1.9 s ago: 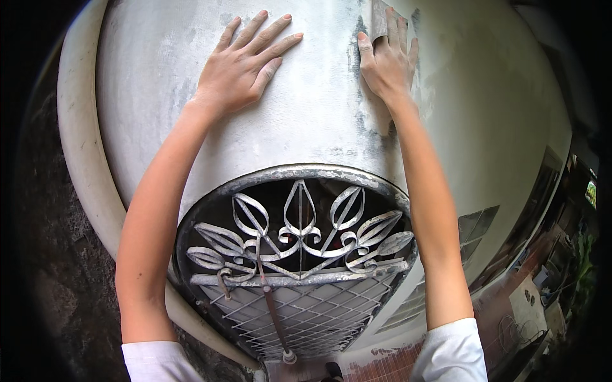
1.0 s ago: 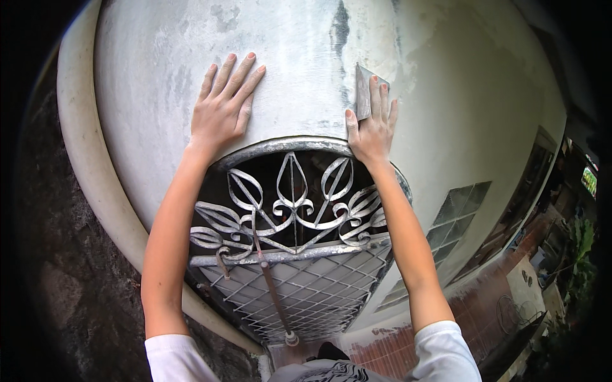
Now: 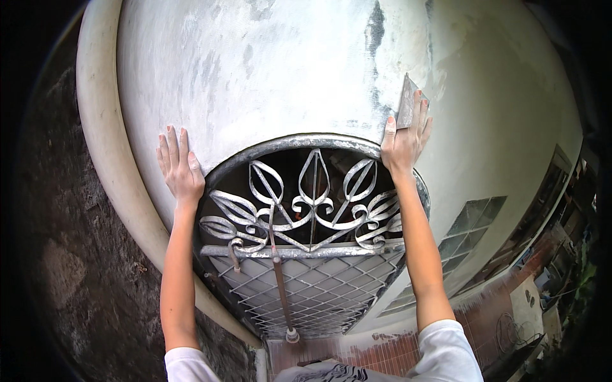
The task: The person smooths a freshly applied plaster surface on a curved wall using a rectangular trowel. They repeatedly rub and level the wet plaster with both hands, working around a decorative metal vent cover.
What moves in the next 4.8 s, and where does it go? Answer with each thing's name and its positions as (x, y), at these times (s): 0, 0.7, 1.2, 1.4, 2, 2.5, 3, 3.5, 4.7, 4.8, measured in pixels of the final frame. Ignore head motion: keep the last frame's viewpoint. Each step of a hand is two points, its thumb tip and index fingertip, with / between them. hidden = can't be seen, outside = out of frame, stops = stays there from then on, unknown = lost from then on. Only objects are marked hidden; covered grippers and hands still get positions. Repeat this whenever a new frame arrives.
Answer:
folded gray sandpaper sheet: (409, 100) (404, 87) (401, 61) (406, 40) outside outside (390, 6) (379, 110) (386, 110) (390, 109)
left hand: (189, 154)/(183, 129) (218, 153)/(189, 133) (275, 114)/(284, 84) unknown
right hand: (392, 117)/(410, 93) (377, 103)/(398, 82) (378, 75)/(398, 59) (382, 55)/(401, 35) outside outside (369, 23)/outside (374, 135)/(372, 106) (410, 194)/(420, 174) (409, 194)/(419, 174)

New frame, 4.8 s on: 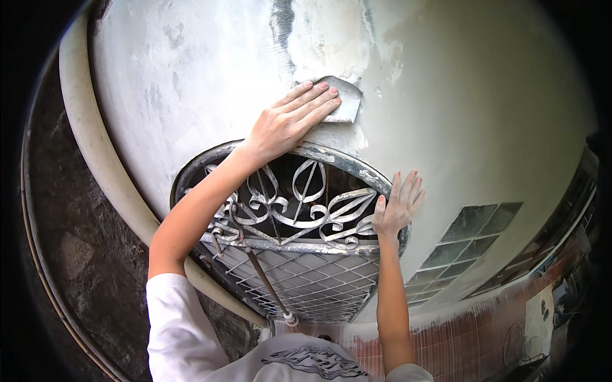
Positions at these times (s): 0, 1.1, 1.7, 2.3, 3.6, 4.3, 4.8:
folded gray sandpaper sheet: (338, 99) (327, 121) (348, 208) (380, 139) (392, 43) (395, 28) (380, 78)
left hand: (317, 115)/(339, 95) (318, 142)/(330, 124) (327, 217)/(346, 206) (234, 93)/(238, 68) (174, 169)/(170, 150) (178, 183)/(164, 167) (190, 177)/(174, 157)
right hand: (384, 194)/(398, 172) (390, 199)/(391, 176) (375, 222)/(386, 186) (375, 156)/(372, 124) (368, 55)/(393, 26) (372, 47)/(401, 19) (360, 103)/(367, 65)

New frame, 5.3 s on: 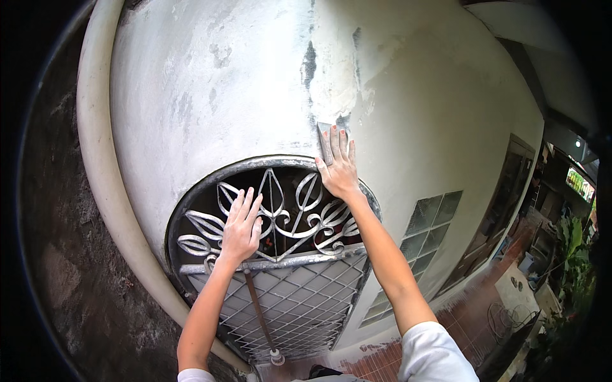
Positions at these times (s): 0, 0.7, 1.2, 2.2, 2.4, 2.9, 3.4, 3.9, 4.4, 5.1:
folded gray sandpaper sheet: (330, 140) (339, 168) (357, 156) (343, 71) (343, 25) (329, 84) (289, 134) (250, 212) (291, 270) (330, 289)
left hand: (258, 221)/(260, 195) (331, 130)/(343, 108) (283, 77)/(289, 56) (178, 65)/(180, 43) (173, 65)/(177, 43) (164, 89)/(164, 69) (135, 133)/(131, 111) (184, 181)/(163, 164) (255, 163)/(240, 138) (312, 128)/(325, 115)
right hand: (318, 157)/(325, 130) (336, 188)/(333, 162) (357, 177)/(355, 151) (331, 89)/(334, 64) (333, 40)/(338, 17) (319, 105)/(319, 79) (291, 160)/(279, 137) (258, 234)/(243, 212) (301, 283)/(294, 280) (335, 291)/(328, 292)

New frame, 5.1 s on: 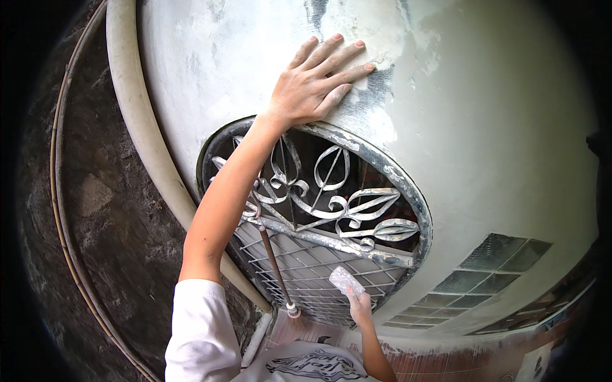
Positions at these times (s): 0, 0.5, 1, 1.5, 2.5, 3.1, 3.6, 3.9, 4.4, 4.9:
folded gray sandpaper sheet: (346, 282) (341, 291) (355, 262) (363, 147) (198, 163) (242, 124) (368, 122) (384, 131) (334, 77) (185, 114)
left hand: (346, 85)/(369, 68) (317, 90)/(334, 66) (244, 95)/(254, 73) (206, 113)/(203, 94) (204, 175)/(194, 171) (234, 147)/(213, 131) (309, 135)/(298, 97) (312, 136)/(309, 99) (237, 137)/(230, 116) (221, 156)/(207, 144)
right hand: (348, 288)/(344, 284) (342, 296)/(340, 294) (352, 274)/(351, 269) (342, 165)/(364, 141) (210, 173)/(195, 165) (260, 146)/(233, 129) (376, 154)/(360, 124) (386, 163)/(376, 133) (339, 112)/(323, 80) (201, 122)/(181, 116)

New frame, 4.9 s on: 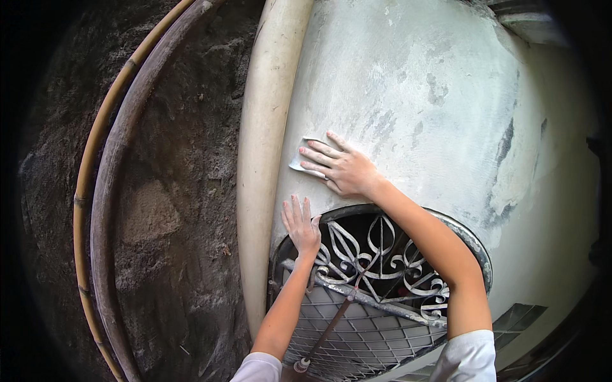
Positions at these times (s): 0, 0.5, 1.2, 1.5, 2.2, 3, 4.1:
folded gray sandpaper sheet: (308, 158) (315, 67) (297, 92) (279, 182) (340, 15) (314, 59) (391, 305)
left hand: (319, 215)/(307, 197) (320, 219)/(310, 201) (316, 217)/(307, 200) (356, 209)/(348, 187) (360, 203)/(348, 180) (363, 202)/(351, 180) (387, 307)/(386, 300)
right hand: (325, 176)/(302, 158) (331, 83)/(308, 73) (296, 116)/(287, 97) (288, 199)/(275, 191) (336, 36)/(329, 13) (309, 85)/(301, 60) (400, 302)/(394, 297)

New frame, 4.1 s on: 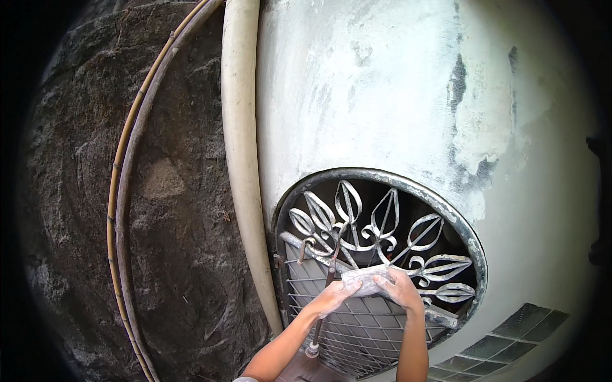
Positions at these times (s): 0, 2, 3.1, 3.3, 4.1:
folded gray sandpaper sheet: (366, 280) outside (403, 94) (341, 64) (273, 17)
left hand: (356, 279)/(365, 275) (464, 10)/outside (404, 118)/(408, 90) (358, 80)/(345, 57) (288, 18)/(288, 26)
right hand: (373, 277)/(371, 272) (432, 322)/(435, 313) (383, 327)/(381, 320) (377, 331)/(374, 324) (347, 298)/(345, 291)

